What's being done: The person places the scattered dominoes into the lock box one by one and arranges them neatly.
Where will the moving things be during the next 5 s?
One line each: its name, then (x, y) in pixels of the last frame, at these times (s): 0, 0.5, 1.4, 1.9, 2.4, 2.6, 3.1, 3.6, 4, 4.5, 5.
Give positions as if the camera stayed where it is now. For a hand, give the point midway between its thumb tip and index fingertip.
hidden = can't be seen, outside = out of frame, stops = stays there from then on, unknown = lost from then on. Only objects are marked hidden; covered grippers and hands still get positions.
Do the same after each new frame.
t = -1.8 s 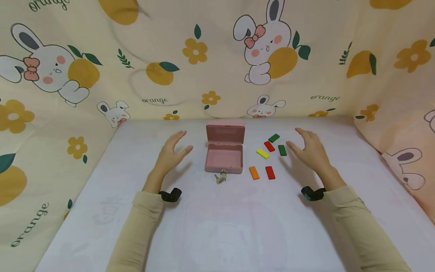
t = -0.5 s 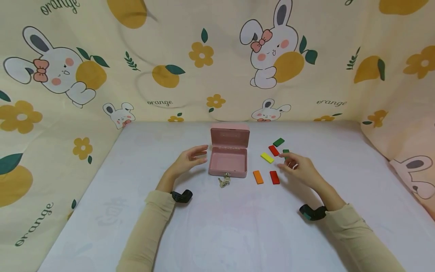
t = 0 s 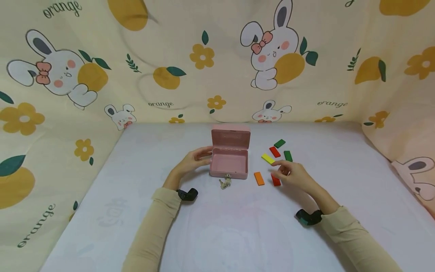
orange domino: (259, 178) (259, 178) (259, 178) (261, 177) (261, 174) (261, 171) (259, 168) (254, 162) (249, 160) (243, 158) (237, 157)
right hand: (276, 170) (268, 178) (264, 178) (266, 177) (268, 174) (267, 171) (265, 169) (260, 163) (254, 161) (248, 159) (242, 159)

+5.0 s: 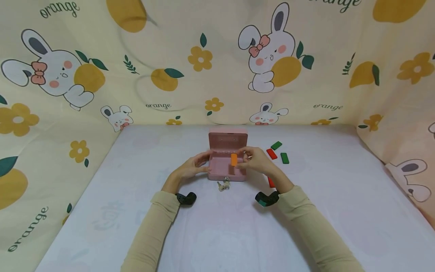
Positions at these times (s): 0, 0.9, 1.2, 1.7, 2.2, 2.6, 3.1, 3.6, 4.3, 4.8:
orange domino: (234, 159) (222, 162) (221, 162) (216, 162) (215, 164) stops
right hand: (240, 161) (228, 162) (227, 162) (222, 163) (220, 164) (218, 165) (218, 167) (217, 166) (218, 163) (224, 162)

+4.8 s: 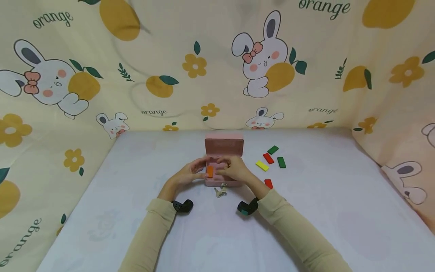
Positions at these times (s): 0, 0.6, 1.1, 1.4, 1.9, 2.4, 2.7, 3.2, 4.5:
right hand: (221, 168) (229, 169) (238, 171) (243, 173) (254, 177) (262, 179) (267, 180) (271, 182) (273, 185)

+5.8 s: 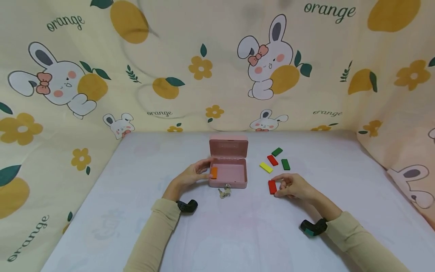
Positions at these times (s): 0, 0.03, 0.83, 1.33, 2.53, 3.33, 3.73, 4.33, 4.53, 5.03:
red domino: (273, 187) (273, 187) (269, 182) (265, 180) (255, 173) (248, 170) (243, 169) (235, 167) (235, 167) (231, 167)
right hand: (277, 187) (277, 187) (275, 182) (271, 180) (260, 173) (253, 170) (248, 169) (240, 167) (240, 167) (236, 167)

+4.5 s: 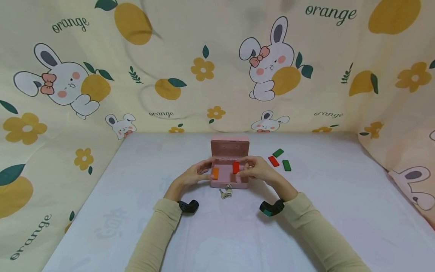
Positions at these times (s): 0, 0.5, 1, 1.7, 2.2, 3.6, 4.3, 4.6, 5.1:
red domino: (236, 168) (232, 168) (229, 167) (225, 166) (222, 166) (220, 170) (220, 172) stops
right hand: (241, 168) (238, 168) (235, 167) (230, 167) (227, 167) (225, 170) (225, 172) stops

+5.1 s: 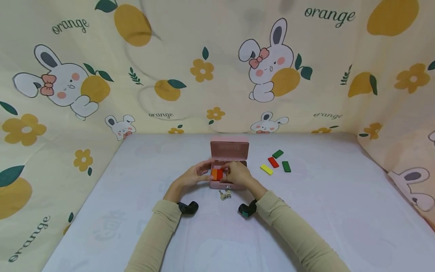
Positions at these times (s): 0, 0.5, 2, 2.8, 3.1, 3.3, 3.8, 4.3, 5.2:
right hand: (224, 175) (224, 175) (232, 172) (242, 173) (247, 171) (250, 171) (259, 171) (265, 170) (275, 167)

